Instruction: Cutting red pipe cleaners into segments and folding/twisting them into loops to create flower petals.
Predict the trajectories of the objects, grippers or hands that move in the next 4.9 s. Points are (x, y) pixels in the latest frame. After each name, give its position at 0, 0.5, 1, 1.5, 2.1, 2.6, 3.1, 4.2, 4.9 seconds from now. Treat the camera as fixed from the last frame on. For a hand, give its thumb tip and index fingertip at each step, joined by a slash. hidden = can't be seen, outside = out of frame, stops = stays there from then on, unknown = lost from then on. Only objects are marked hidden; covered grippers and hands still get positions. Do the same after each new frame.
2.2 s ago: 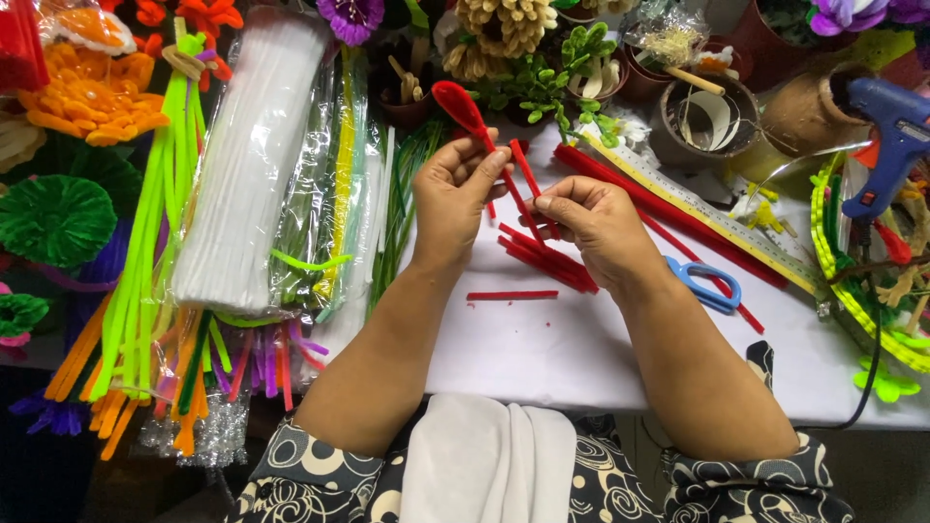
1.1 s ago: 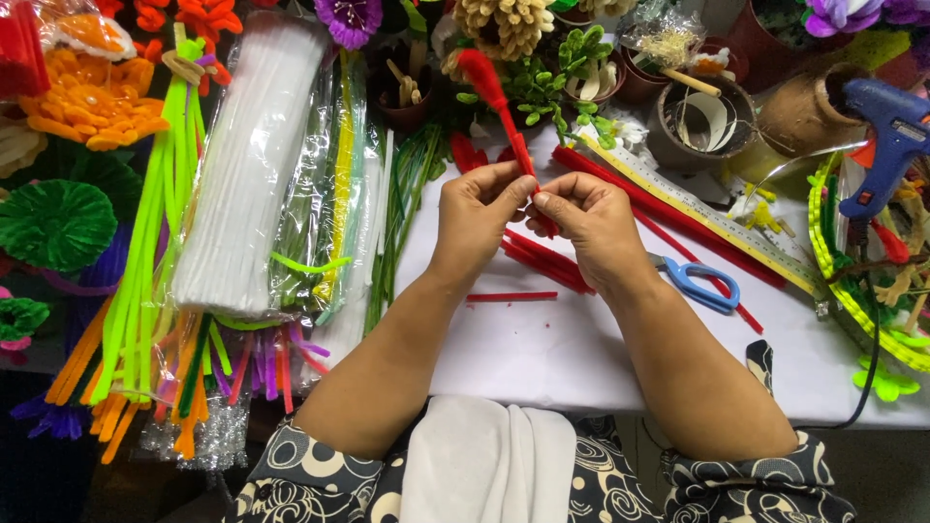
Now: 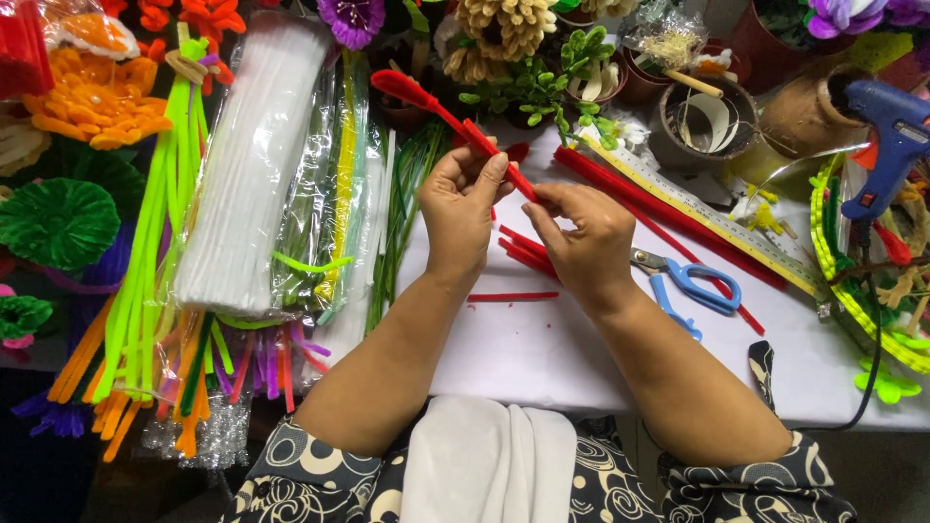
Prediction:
blue-handled scissors: (666, 267) (666, 267) (666, 267) (666, 267) (665, 274) (642, 285) (618, 273) (601, 267) (575, 250)
red pipe cleaner petal with stem: (410, 92) (410, 94) (425, 84) (513, 72) (589, 130) (609, 158) (616, 173) (606, 174) (568, 165)
short red pipe cleaner segment: (500, 160) (502, 160) (502, 169) (509, 170) (537, 199) (548, 208) (558, 216) (554, 227) (528, 217)
left hand: (503, 155)/(496, 143) (506, 155)/(499, 144) (494, 151)/(500, 148) (513, 165)/(520, 162) (542, 199)/(547, 205) (551, 213)/(555, 213) (553, 224)/(561, 213) (552, 237)/(557, 220) (526, 226)/(533, 212)
right hand: (521, 199)/(529, 191) (530, 197)/(532, 200) (520, 207)/(522, 218) (620, 291)/(624, 253) (681, 336)/(703, 292) (652, 345)/(652, 321) (624, 329)/(632, 315) (609, 324)/(616, 308) (584, 293)/(600, 297)

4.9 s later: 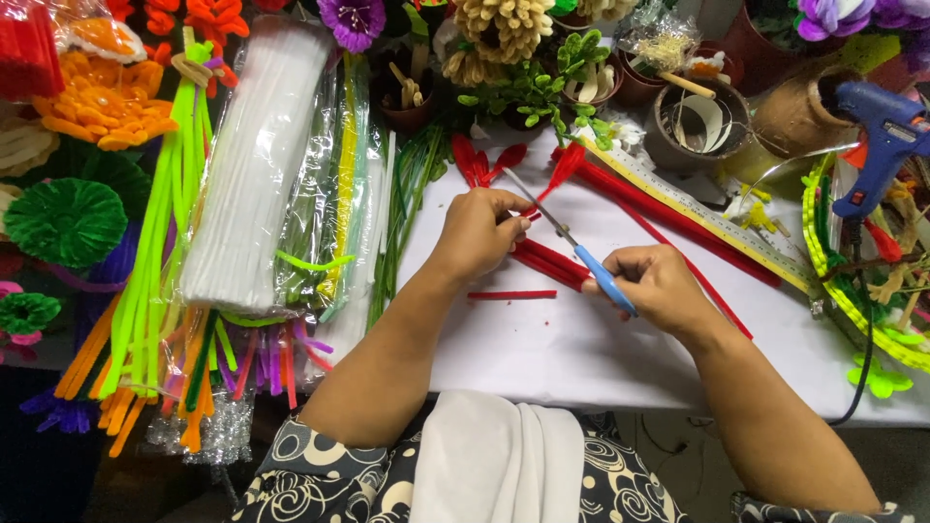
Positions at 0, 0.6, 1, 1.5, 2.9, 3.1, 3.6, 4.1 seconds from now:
blue-handled scissors: (573, 244) (659, 265) (607, 229) stops
red pipe cleaner petal with stem: (565, 164) (593, 146) (593, 146) (553, 179) (490, 154) stops
short red pipe cleaner segment: (526, 215) (531, 187) (429, 119) (417, 118) (555, 201) (554, 199) (561, 190) (558, 191)
short red pipe cleaner segment: hidden (537, 178) (422, 114) (405, 116) (551, 199) (551, 196) (550, 175) (548, 177)
left hand: (524, 224)/(532, 210) (533, 192)/(527, 151) (438, 134)/(409, 102) (424, 140)/(378, 102) (546, 215)/(555, 198) (540, 217)/(546, 212) (541, 216)/(545, 212) (548, 217)/(548, 213)
right hand: (582, 289)/(597, 293) (701, 308)/(698, 302) (609, 178)/(626, 174) (572, 201)/(570, 193) (567, 191)/(569, 185) (576, 176)/(576, 172) (586, 162)/(592, 153) (571, 170)/(583, 145)

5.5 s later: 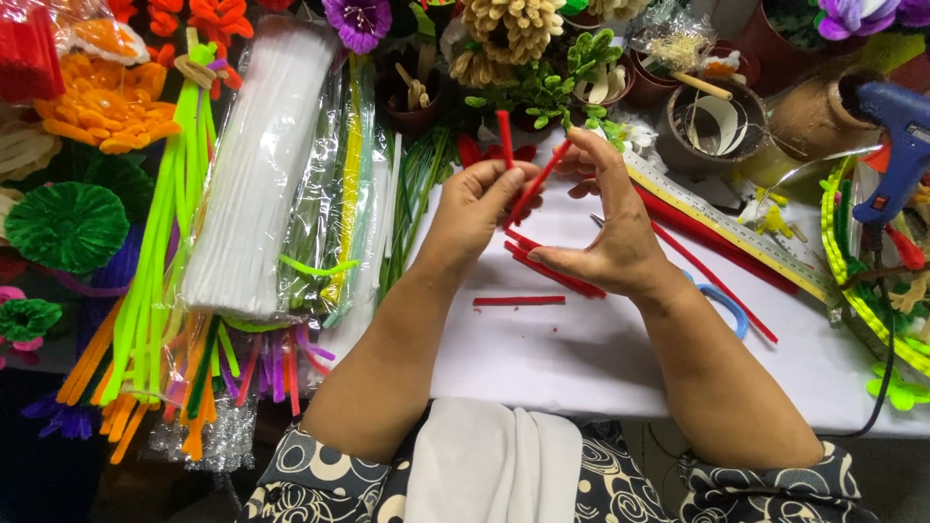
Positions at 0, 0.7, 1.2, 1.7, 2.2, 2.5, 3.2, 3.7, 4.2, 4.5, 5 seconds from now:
short red pipe cleaner segment: (536, 183) (515, 196) (526, 230) (537, 192) (544, 200) (547, 199) (526, 185) (549, 178) (558, 178) (558, 182) (555, 194)
short red pipe cleaner segment: (507, 148) (530, 157) (525, 177) (520, 167) (528, 175) (529, 177) (499, 150) (512, 154) (522, 156) (519, 156) (511, 159)
left hand: (524, 169)/(537, 168) (535, 179)/(548, 186) (551, 213)/(545, 197) (544, 191)/(544, 189) (554, 195)/(551, 196) (555, 198)/(553, 198) (528, 171)/(529, 159) (539, 169)/(540, 154) (551, 174)/(550, 144) (550, 180)/(554, 149) (538, 183)/(550, 161)
right hand: (528, 252)/(578, 129) (553, 193)/(540, 180) (560, 201)/(551, 202) (538, 246)/(582, 128) (516, 264)/(559, 136) (514, 267)/(560, 135) (538, 215)/(568, 151) (571, 189)/(576, 170) (579, 183)/(583, 179) (582, 188)/(585, 185) (574, 205)/(576, 204)

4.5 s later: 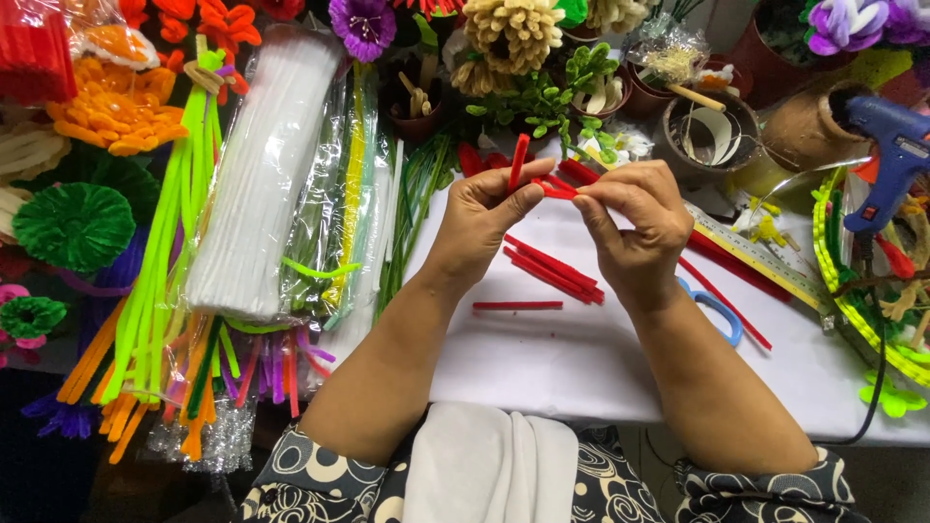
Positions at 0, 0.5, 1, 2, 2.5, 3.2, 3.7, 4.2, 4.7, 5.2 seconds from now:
short red pipe cleaner segment: (555, 189) (552, 200) (550, 201) (565, 241) (562, 208) (553, 199) (547, 210) (554, 223) (536, 196) (536, 190)
short red pipe cleaner segment: (517, 163) (509, 166) (501, 161) (629, 174) (597, 174) (560, 176) (554, 210) (557, 227) (542, 205) (556, 196)
left hand: (547, 187)/(551, 157) (535, 189)/(547, 169) (534, 184)/(545, 168) (573, 229)/(577, 235) (564, 222)/(569, 208) (563, 202)/(562, 190) (553, 203)/(557, 198) (561, 220)/(565, 217) (543, 192)/(548, 191) (540, 187)/(547, 183)
right hand: (578, 194)/(581, 192) (570, 211)/(572, 210) (562, 211)/(569, 214) (649, 150)/(632, 153) (605, 188)/(590, 147) (573, 194)/(575, 176) (545, 290)/(575, 138) (544, 307)/(557, 151) (552, 258)/(575, 153) (574, 201)/(584, 180)

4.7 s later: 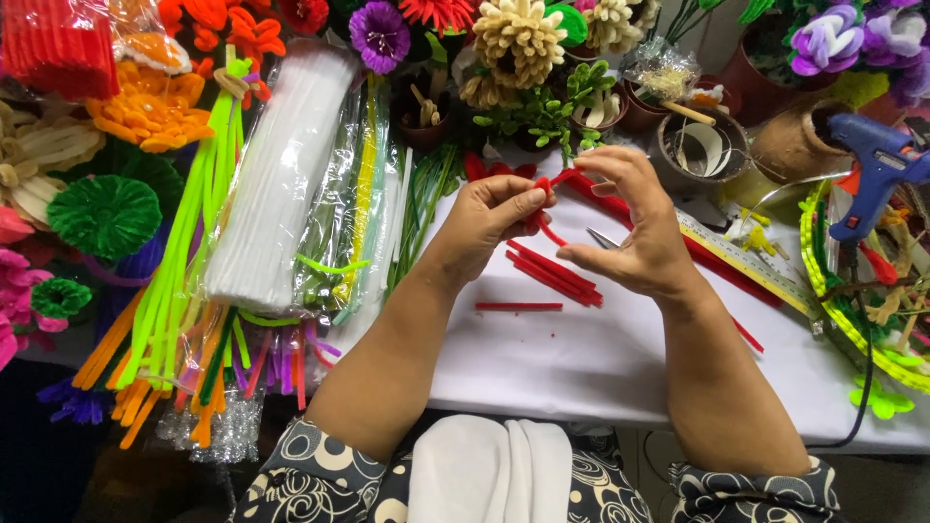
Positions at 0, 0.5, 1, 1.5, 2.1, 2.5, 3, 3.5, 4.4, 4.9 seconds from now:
short red pipe cleaner segment: (539, 198) (539, 192) (514, 178) (515, 191) (506, 191) (503, 186) (526, 208) (545, 202) (572, 203) (571, 199)
short red pipe cleaner segment: (545, 205) (558, 196) (559, 193) (570, 185) (563, 188) (561, 188) (566, 194) (602, 192) (594, 213) (582, 209)
left hand: (545, 193)/(550, 193) (543, 189)/(549, 186) (520, 173)/(531, 171) (556, 196)/(554, 164) (557, 186)/(558, 169) (546, 185)/(546, 171) (569, 212)/(564, 213) (538, 200)/(556, 204) (565, 211)/(567, 217) (575, 217)/(567, 174)
right hand: (554, 253)/(576, 156) (574, 201)/(584, 181) (581, 195)/(586, 191) (594, 186)/(597, 189) (589, 195)/(590, 193) (586, 198)/(587, 194) (576, 196)/(576, 175) (621, 170)/(616, 169) (601, 182)/(598, 181) (596, 179)/(593, 177)

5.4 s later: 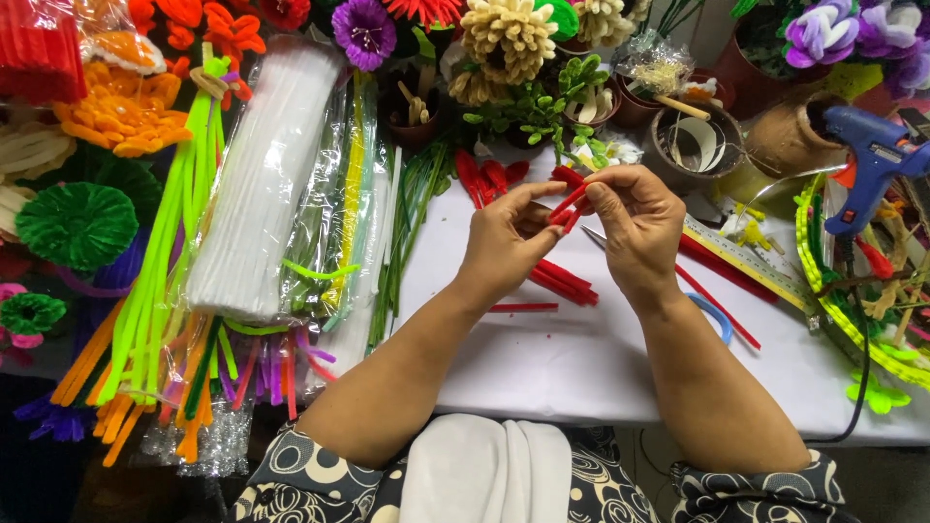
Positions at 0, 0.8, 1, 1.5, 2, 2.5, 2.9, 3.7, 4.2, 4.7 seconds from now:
short red pipe cleaner segment: (564, 205) (561, 208) (558, 204) (560, 207) (554, 206) (562, 214) (559, 211) (556, 205) (536, 184) (516, 170)
short red pipe cleaner segment: (573, 216) (566, 220) (564, 217) (567, 210) (561, 209) (567, 215) (563, 224) (563, 210) (542, 191) (524, 179)
long red pipe cleaner: (692, 282) (692, 282) (692, 282) (692, 282) (692, 282) (692, 282) (692, 282) (692, 282) (686, 270) (687, 220)
left hand: (565, 232)/(564, 186) (565, 222)/(556, 171) (567, 217)/(552, 167) (566, 219)/(553, 166) (563, 216)/(549, 168) (566, 222)/(564, 172) (565, 222)/(552, 163) (563, 220)/(564, 212) (546, 196)/(545, 192) (529, 181)/(529, 178)
right hand: (587, 181)/(584, 179) (569, 194)/(567, 190) (571, 192)/(567, 188) (579, 197)/(575, 190) (574, 202)/(568, 194) (579, 196)/(570, 203) (565, 200)/(562, 203) (588, 188)/(589, 187) (641, 237)/(646, 233) (604, 195)/(600, 191)

